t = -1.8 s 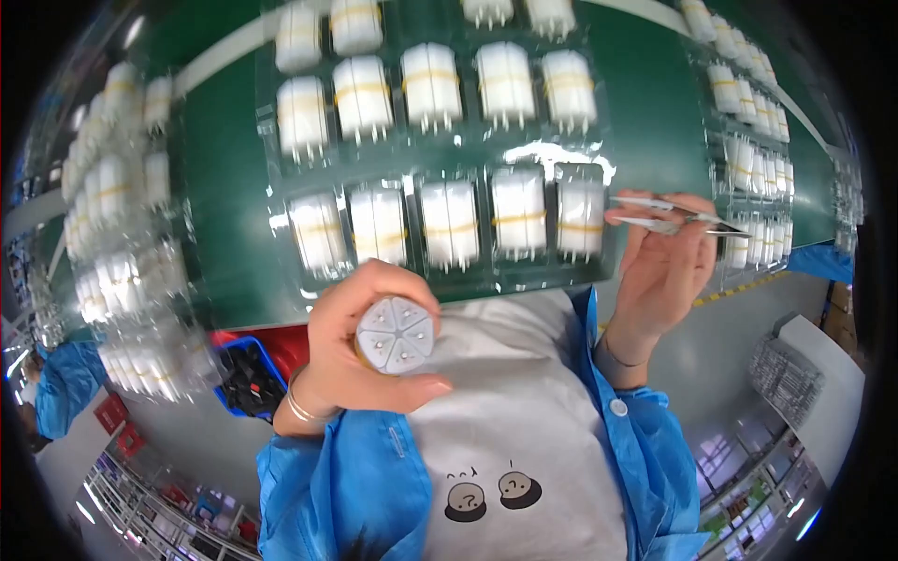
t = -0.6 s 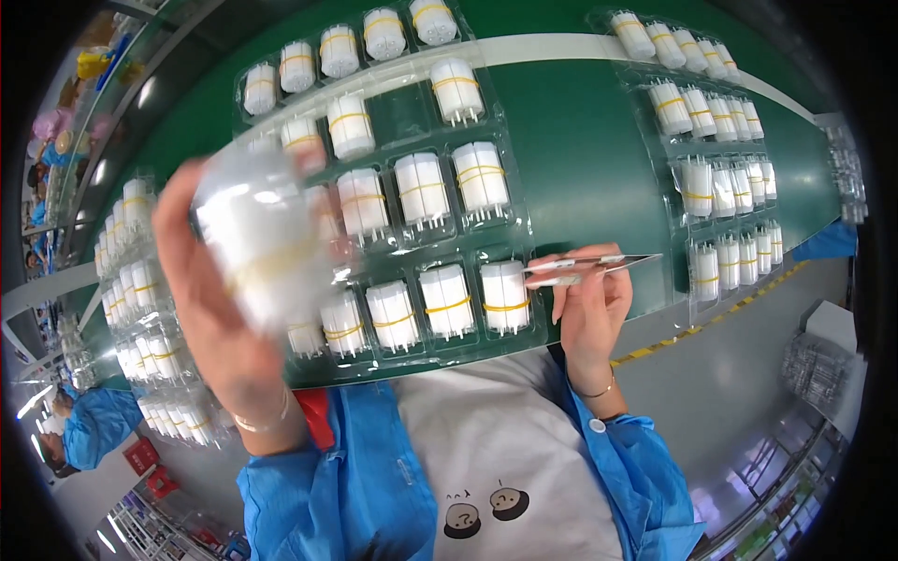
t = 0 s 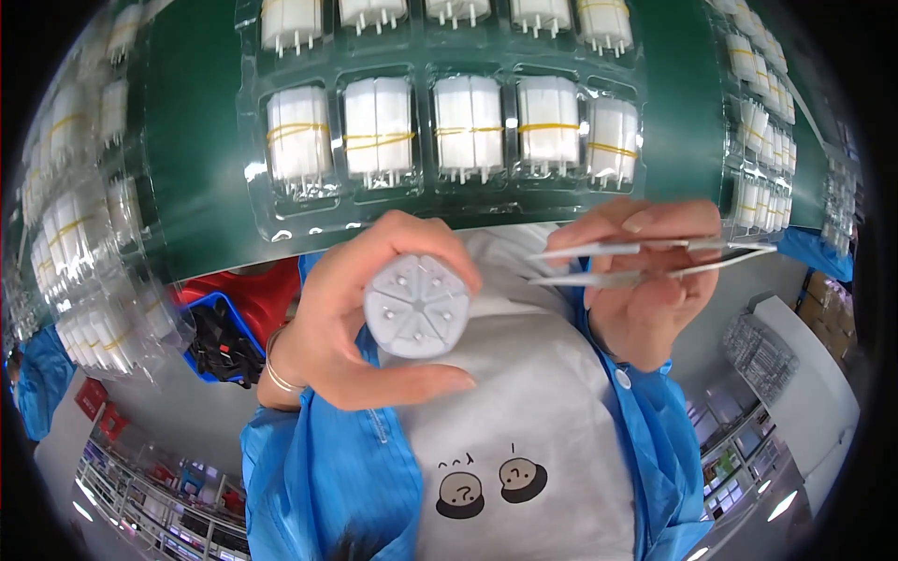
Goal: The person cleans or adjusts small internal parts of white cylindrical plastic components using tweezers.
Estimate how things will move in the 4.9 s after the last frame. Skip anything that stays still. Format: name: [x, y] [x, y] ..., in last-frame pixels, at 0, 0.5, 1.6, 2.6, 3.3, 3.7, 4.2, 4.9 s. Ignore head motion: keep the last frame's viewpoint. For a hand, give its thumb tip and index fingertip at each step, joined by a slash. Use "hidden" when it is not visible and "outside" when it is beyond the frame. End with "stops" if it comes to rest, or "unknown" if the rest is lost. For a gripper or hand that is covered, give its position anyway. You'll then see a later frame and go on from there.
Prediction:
white cylindrical bundle with yellow band: [415, 306] [439, 337] [445, 356] [447, 331] [457, 333] [458, 330] [461, 354] [463, 308]
metal tweezers with white tips: [652, 261] [580, 381] [592, 351] [607, 361] [618, 355] [618, 348] [618, 347] [627, 322]
left hand: [463, 373]/[472, 276] [477, 329]/[461, 290] [498, 388]/[485, 329] [501, 339]/[474, 283] [514, 331]/[498, 286] [501, 335]/[497, 286] [509, 373]/[509, 324] [506, 357]/[498, 273]
right hand: [680, 308]/[638, 213] [542, 470]/[545, 357] [561, 438]/[560, 329] [585, 451]/[579, 329] [591, 448]/[583, 334] [562, 428]/[573, 323] [588, 436]/[581, 330] [602, 435]/[584, 288]

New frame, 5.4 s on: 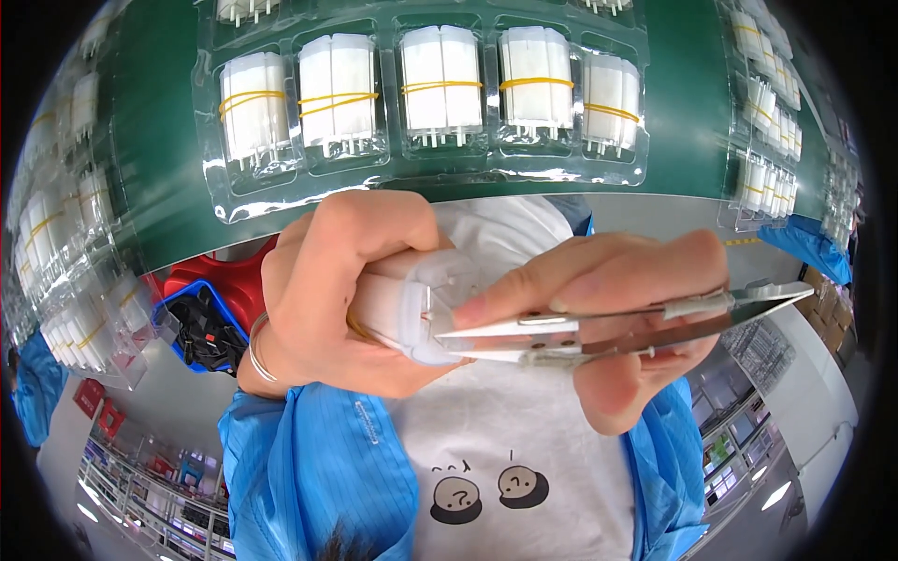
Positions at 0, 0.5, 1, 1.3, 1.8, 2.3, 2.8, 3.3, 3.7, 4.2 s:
white cylindrical bundle with yellow band: [415, 306] [430, 299] [437, 347] [440, 350] [442, 315] [435, 322] [438, 309] [442, 345] [446, 308] [440, 309]
metal tweezers with white tips: [624, 328] [627, 365] [623, 334] [624, 343] [626, 359] [625, 352] [623, 351] [632, 341] [632, 351] [624, 332]
left hand: [492, 317]/[427, 244] [492, 329]/[454, 251] [487, 380]/[479, 314] [486, 394]/[482, 327] [489, 366]/[482, 298] [513, 362]/[471, 263] [489, 317]/[484, 259] [488, 376]/[487, 320] [493, 341]/[491, 289] [500, 317]/[477, 246]
right hand: [598, 464]/[597, 301] [503, 443]/[538, 326] [584, 454]/[583, 309] [588, 450]/[585, 320] [486, 409]/[518, 301] [596, 467]/[593, 321] [543, 428]/[547, 315] [594, 443]/[587, 317] [508, 420]/[535, 303] [580, 472]/[579, 324]

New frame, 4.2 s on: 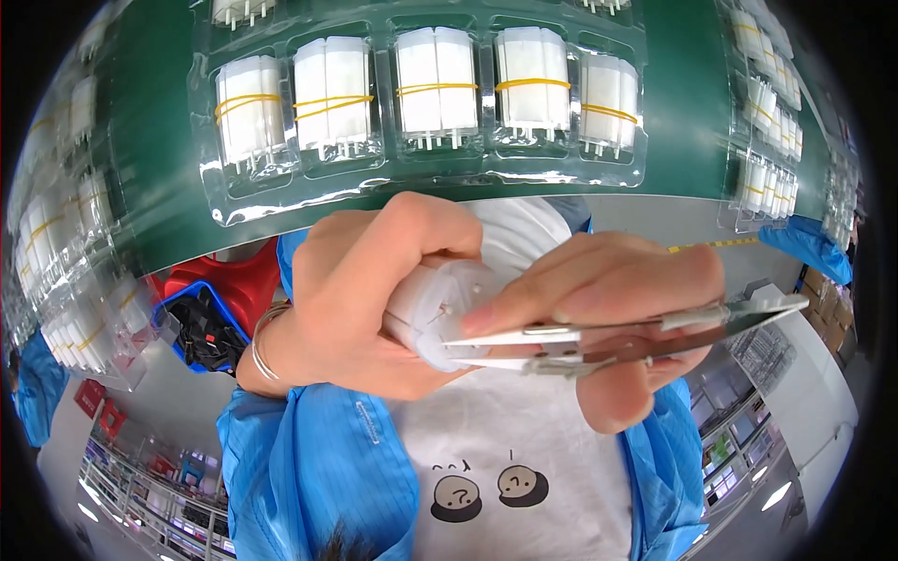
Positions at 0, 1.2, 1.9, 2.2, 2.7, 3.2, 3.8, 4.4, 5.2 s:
white cylindrical bundle with yellow band: [438, 311] [445, 351] [412, 275] outside outside outside stops
white cylindrical bundle with yellow band: hidden hidden outside outside outside hidden [157, 147] [178, 146] [174, 152]
metal tweezers with white tips: [624, 341] [626, 338] [737, 168] [705, 124] [690, 121] [681, 112] [681, 102] [675, 96] [672, 91]
left hand: [499, 321]/[477, 249] [501, 373]/[489, 311] [502, 373]/[473, 198] unknown
right hand: [576, 481]/[578, 331] [601, 450]/[579, 318] [768, 201]/[736, 142] [722, 128]/[687, 101] [691, 117]/[671, 100] [693, 111]/[668, 93] [694, 101]/[668, 85] [688, 97]/[663, 81] [691, 94]/[666, 76]

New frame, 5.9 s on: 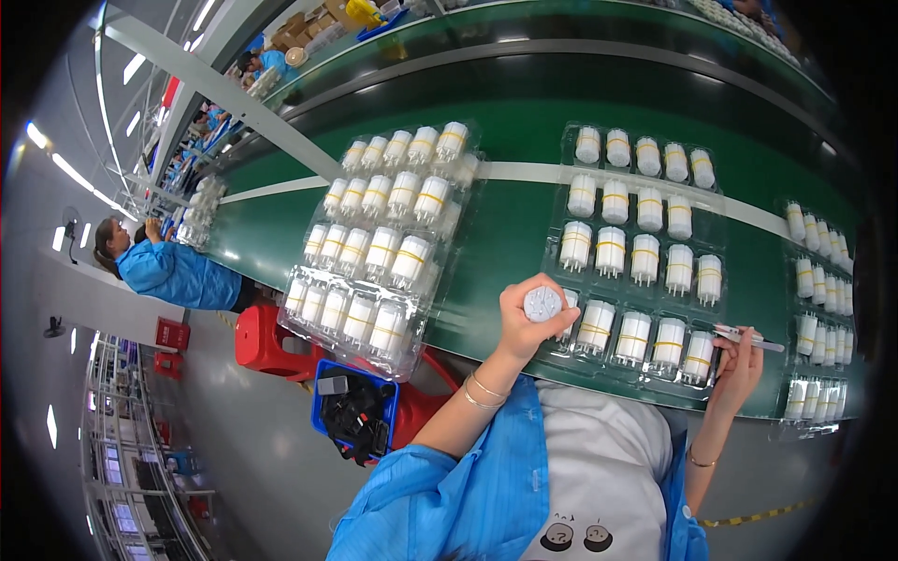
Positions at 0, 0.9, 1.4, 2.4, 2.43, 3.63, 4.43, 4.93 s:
white cylindrical bundle with yellow band: [542, 304] [528, 304] [542, 327] [557, 382] [557, 380] [556, 369] [570, 374] [607, 379]
metal tweezers with white tips: [748, 338] [750, 326] [750, 330] [698, 441] [688, 433] [686, 420] [829, 345] [797, 355]
left hand: [575, 309]/[560, 308] [553, 288]/[548, 287] [566, 312]/[562, 311] [585, 405]/[580, 383] [585, 405]/[581, 383] [584, 392]/[576, 369] [601, 399]/[596, 375] [626, 401]/[617, 372]
right hand: [750, 333]/[740, 326] [755, 321]/[740, 318] [757, 323]/[744, 323] [714, 438]/[703, 434] [712, 432]/[700, 428] [703, 411]/[686, 416] [826, 338]/[823, 335] [832, 322]/[832, 318]

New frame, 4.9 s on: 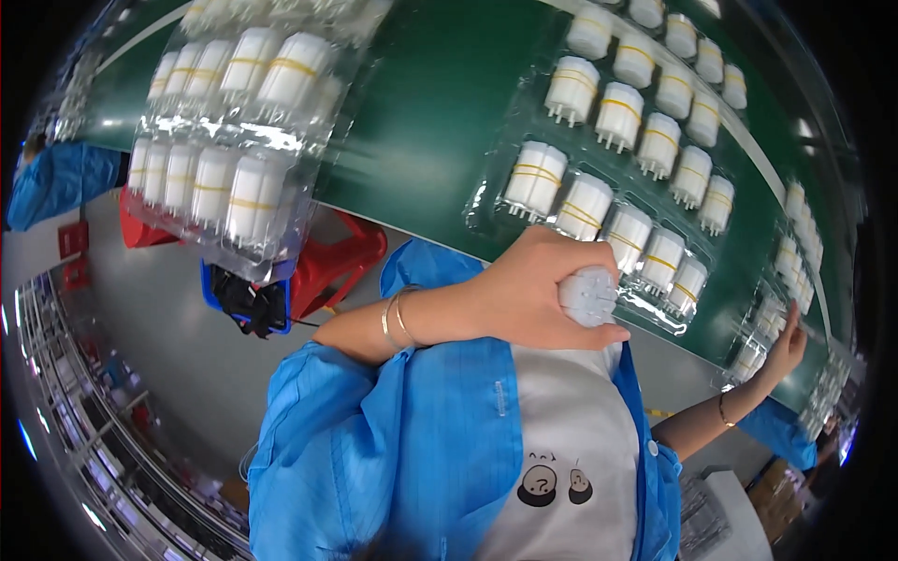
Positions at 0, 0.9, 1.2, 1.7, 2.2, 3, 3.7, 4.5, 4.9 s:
white cylindrical bundle with yellow band: [586, 296] [572, 317] [574, 308] [499, 196] [484, 185] [491, 187] [481, 197] [584, 321] [591, 323]
metal tweezers with white tips: [770, 341] [681, 349] [697, 354] [758, 341] [737, 317] [736, 330] [748, 309] [693, 362] [700, 381]
left hand: [608, 334]/[605, 292] [603, 341]/[606, 297] [600, 326]/[606, 278] [539, 210]/[528, 191] [514, 204]/[505, 181] [522, 204]/[514, 182] [533, 218]/[514, 186] [603, 345]/[612, 314] [613, 347]/[619, 307]
right hand: [791, 315]/[790, 309] [676, 382]/[639, 326] [661, 368]/[666, 315] [757, 329]/[757, 345] [737, 324]/[740, 338] [736, 330]/[734, 351] [741, 315]/[730, 312] [639, 405]/[669, 333] [659, 431]/[683, 349]

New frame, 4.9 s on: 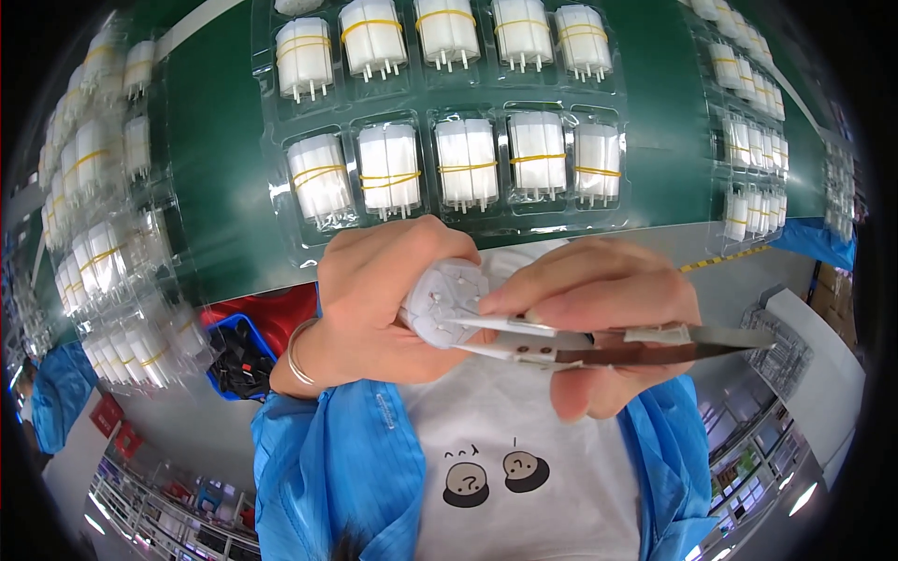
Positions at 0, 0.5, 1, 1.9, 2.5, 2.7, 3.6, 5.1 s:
white cylindrical bundle with yellow band: [445, 302] [445, 311] [446, 301] [456, 288] [450, 291] [450, 285] [422, 304] [446, 363]
metal tweezers with white tips: [610, 344] [598, 321] [593, 296] [595, 295] [592, 295] [602, 290] [758, 484] [638, 336]
left hand: [501, 308]/[471, 266] [496, 297]/[461, 267] [496, 301]/[470, 261] [488, 293]/[469, 259] [478, 295]/[466, 258] [474, 291]/[461, 255] [494, 329]/[462, 281] [475, 381]/[478, 340]
right hand: [553, 439]/[553, 310] [563, 413]/[541, 296] [588, 356]/[552, 260] [578, 368]/[554, 273] [557, 338]/[521, 275] [543, 330]/[512, 286] [677, 550]/[630, 462] [536, 407]/[552, 317]

